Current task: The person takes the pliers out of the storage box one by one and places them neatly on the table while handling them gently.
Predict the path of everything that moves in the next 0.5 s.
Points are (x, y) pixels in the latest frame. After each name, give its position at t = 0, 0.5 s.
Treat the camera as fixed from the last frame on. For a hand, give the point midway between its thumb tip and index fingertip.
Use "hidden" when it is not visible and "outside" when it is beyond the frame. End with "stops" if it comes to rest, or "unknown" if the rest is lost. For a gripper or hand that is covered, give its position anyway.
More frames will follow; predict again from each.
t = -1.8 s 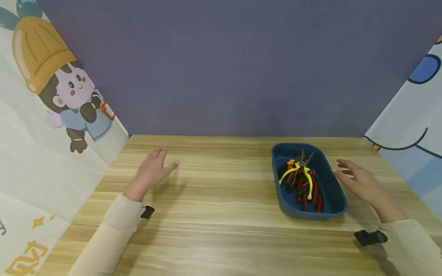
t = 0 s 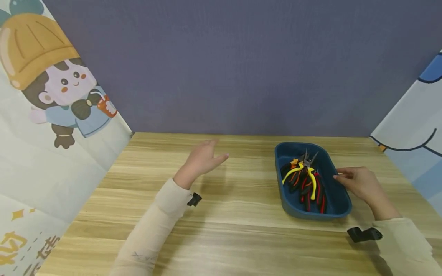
left hand: (225, 146) (244, 146)

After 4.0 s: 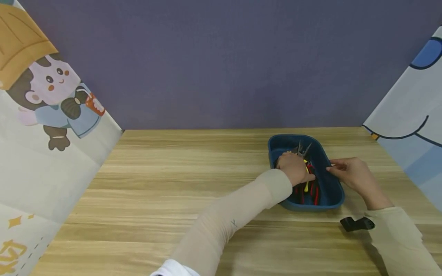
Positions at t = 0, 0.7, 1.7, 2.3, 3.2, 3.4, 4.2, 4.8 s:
yellow-handled round-nose pliers: (304, 159) (303, 158) (296, 154) (277, 153) (254, 149) (252, 148) (254, 129) (254, 132)
left hand: (310, 173) (311, 173) (305, 167) (284, 168) (262, 157) (262, 154) (260, 129) (260, 131)
right hand: (332, 165) (332, 165) (333, 174) (332, 173) (333, 161) (333, 157) (320, 118) (321, 118)

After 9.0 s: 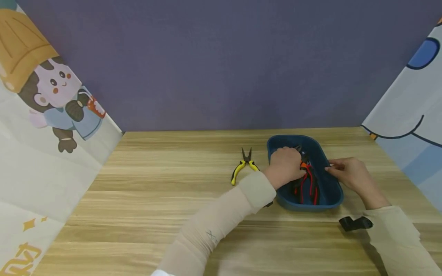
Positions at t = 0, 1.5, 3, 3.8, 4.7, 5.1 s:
black-handled long-nose pliers with orange trim: (301, 167) hidden (300, 166) (298, 158) (275, 154) (260, 153)
left hand: (302, 173) (306, 178) (308, 181) (304, 172) (279, 172) (263, 168)

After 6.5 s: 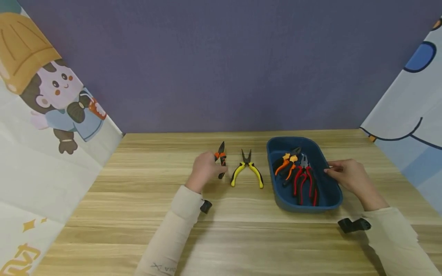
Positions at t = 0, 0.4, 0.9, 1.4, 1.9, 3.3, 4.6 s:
left hand: (224, 169) (221, 171) (223, 171) (226, 174) (227, 175) (226, 173) (262, 159)

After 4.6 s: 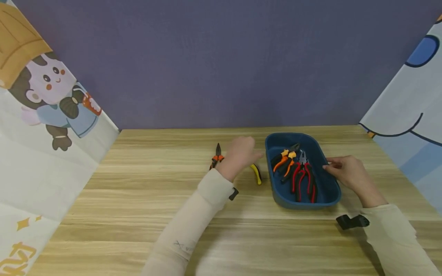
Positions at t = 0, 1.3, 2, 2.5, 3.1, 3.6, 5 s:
left hand: (261, 156) (293, 158) (292, 159) (292, 164) (292, 165) (293, 163) (295, 159)

